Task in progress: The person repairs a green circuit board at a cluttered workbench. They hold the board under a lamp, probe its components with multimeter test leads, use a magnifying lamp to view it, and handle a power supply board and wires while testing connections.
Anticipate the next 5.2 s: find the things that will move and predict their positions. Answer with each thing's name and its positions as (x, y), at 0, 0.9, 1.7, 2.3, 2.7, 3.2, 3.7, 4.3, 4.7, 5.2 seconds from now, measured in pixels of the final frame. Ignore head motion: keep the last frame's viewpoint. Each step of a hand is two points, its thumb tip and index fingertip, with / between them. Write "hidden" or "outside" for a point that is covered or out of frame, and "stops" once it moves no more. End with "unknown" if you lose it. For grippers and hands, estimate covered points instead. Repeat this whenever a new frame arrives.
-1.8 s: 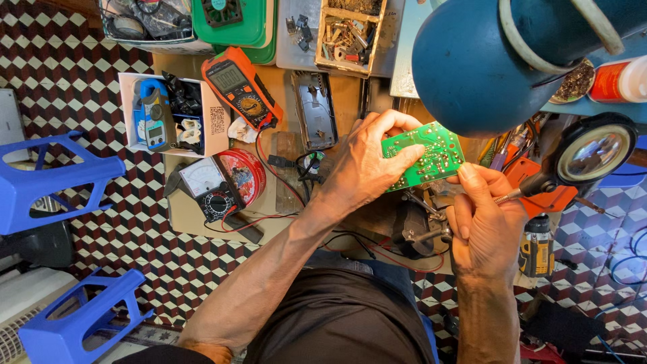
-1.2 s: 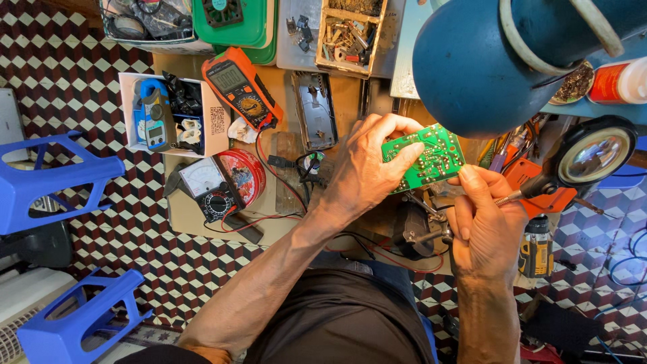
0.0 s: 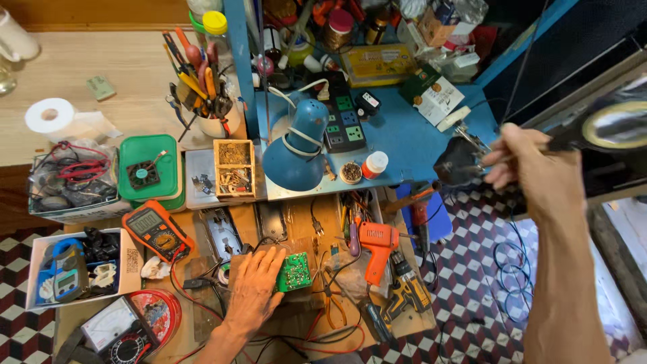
green circuit board: (281, 274) (276, 271) (276, 271) (276, 271) (276, 271) (276, 271) (276, 271) (276, 271) (282, 263) (274, 261)
black magnifying lamp with stand: (613, 125) (466, 99) stops
black power plug with cord: (316, 224) (316, 224) (343, 234) (372, 244) (419, 175) (355, 194) (371, 192) (349, 185) (349, 123) (350, 119)
left hand: (280, 296)/(283, 248) (272, 284)/(245, 259) outside (253, 308)/(250, 297) (240, 282)/(240, 268) (351, 216)/(339, 187) (360, 202)/(357, 183) (345, 197)/(330, 172) (294, 262)/(269, 233) (289, 278)/(257, 231)
right hand: (510, 130)/(496, 147) (412, 224)/(403, 232) (300, 211)/(308, 206) (376, 228)/(374, 234) (431, 177)/(439, 166) (363, 195)/(360, 185) (368, 199)/(365, 181) (347, 191)/(344, 185) (339, 127)/(350, 131) (340, 123)/(349, 123)

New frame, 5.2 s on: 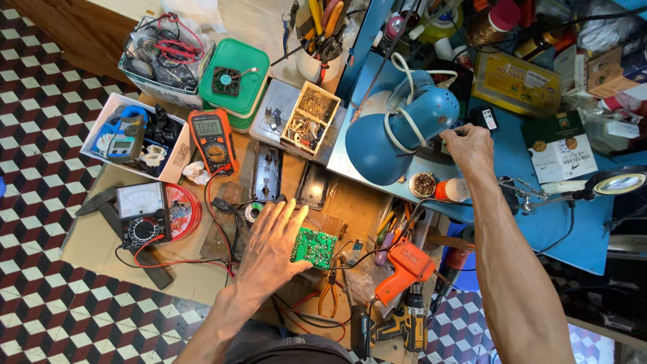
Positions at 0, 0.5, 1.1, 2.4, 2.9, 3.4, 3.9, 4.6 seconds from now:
green circuit board: (308, 246) (308, 246) (308, 246) (308, 246) (308, 246) (308, 246) (297, 244) (310, 259)
black power plug with cord: (455, 132) (454, 123) hidden (480, 176) (450, 127) (445, 124) hidden hidden
left hand: (309, 266)/(303, 204) (306, 264)/(297, 198) (295, 261)/(290, 193) (467, 216)/(461, 195) (348, 235)/(349, 216) (299, 245)/(296, 226) (288, 262)/(273, 215) (346, 221)/(350, 227)
right hand: (442, 133)/(451, 137) (439, 125)/(446, 133) (439, 124)/(447, 130) (484, 172)/(474, 176) (438, 128)/(444, 137) (433, 123)/(445, 131) (433, 123)/(443, 130) (421, 110)/(425, 96)

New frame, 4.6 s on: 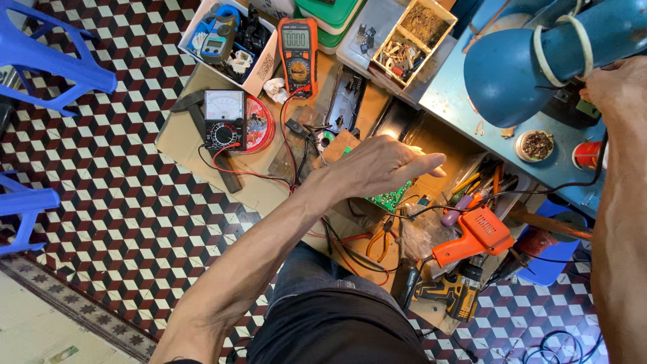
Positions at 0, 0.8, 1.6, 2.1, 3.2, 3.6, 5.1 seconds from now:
left hand: (440, 163)/(437, 174) (439, 159)/(435, 177) (431, 157)/(428, 175) (438, 166)/(436, 184) (447, 173)/(451, 186) (441, 171)/(442, 180) (443, 176)/(440, 198)
right hand: (571, 47)/(586, 26) (570, 56)/(584, 39) (565, 56)/(583, 41) (557, 46)/(577, 30) (549, 50)/(575, 36) (559, 57)/(589, 44) (624, 95)/(636, 84)

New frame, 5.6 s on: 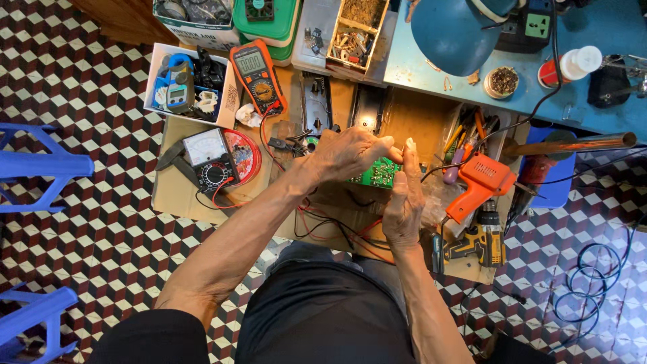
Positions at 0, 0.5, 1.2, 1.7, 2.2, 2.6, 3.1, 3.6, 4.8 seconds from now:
black magnifying lamp with stand: hidden hidden outside outside (498, 150) (402, 189) (384, 180) (385, 177) (389, 175)
left hand: (389, 143)/(397, 161) (388, 200)/(409, 145) (426, 263)/(438, 251) (411, 253)/(411, 244) (414, 291)/(420, 279) (371, 180)/(384, 163) (366, 171)/(371, 156) (370, 165)/(378, 150) (374, 165)/(382, 150)
right hand: (404, 177)/(403, 149) (432, 186)/(447, 153) outside unknown

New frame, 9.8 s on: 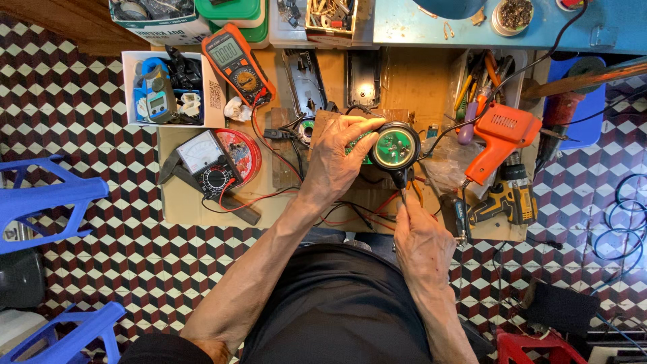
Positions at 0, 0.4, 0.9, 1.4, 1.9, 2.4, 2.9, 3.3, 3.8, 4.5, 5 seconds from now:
black magnifying lamp with stand: (394, 147) (393, 149) (394, 154) (391, 154) (389, 153) (492, 137) outside outside outside outside hidden
red and black multimeter test leads: (356, 210) (356, 210) (356, 210) (356, 210) (356, 210) (356, 210) (356, 210) (356, 210) (356, 210) (372, 211) (350, 197)
left hand: (376, 138)/(382, 121) (375, 140)/(381, 122) (375, 144)/(381, 127) (373, 144)/(379, 126) (371, 144)/(377, 126) (266, 106)/(272, 95) (335, 168)/(342, 154) (362, 187)/(364, 192) (381, 207)/(377, 202) (372, 214)/(372, 215) (255, 215)/(262, 214)
right hand: (404, 210)/(408, 192) (404, 210)/(408, 193) (402, 213)/(405, 203) (401, 213)/(405, 200) (399, 213)/(404, 196) (470, 206)/(469, 197) outside outside outside (452, 212)/(454, 201) (360, 205)/(356, 204)

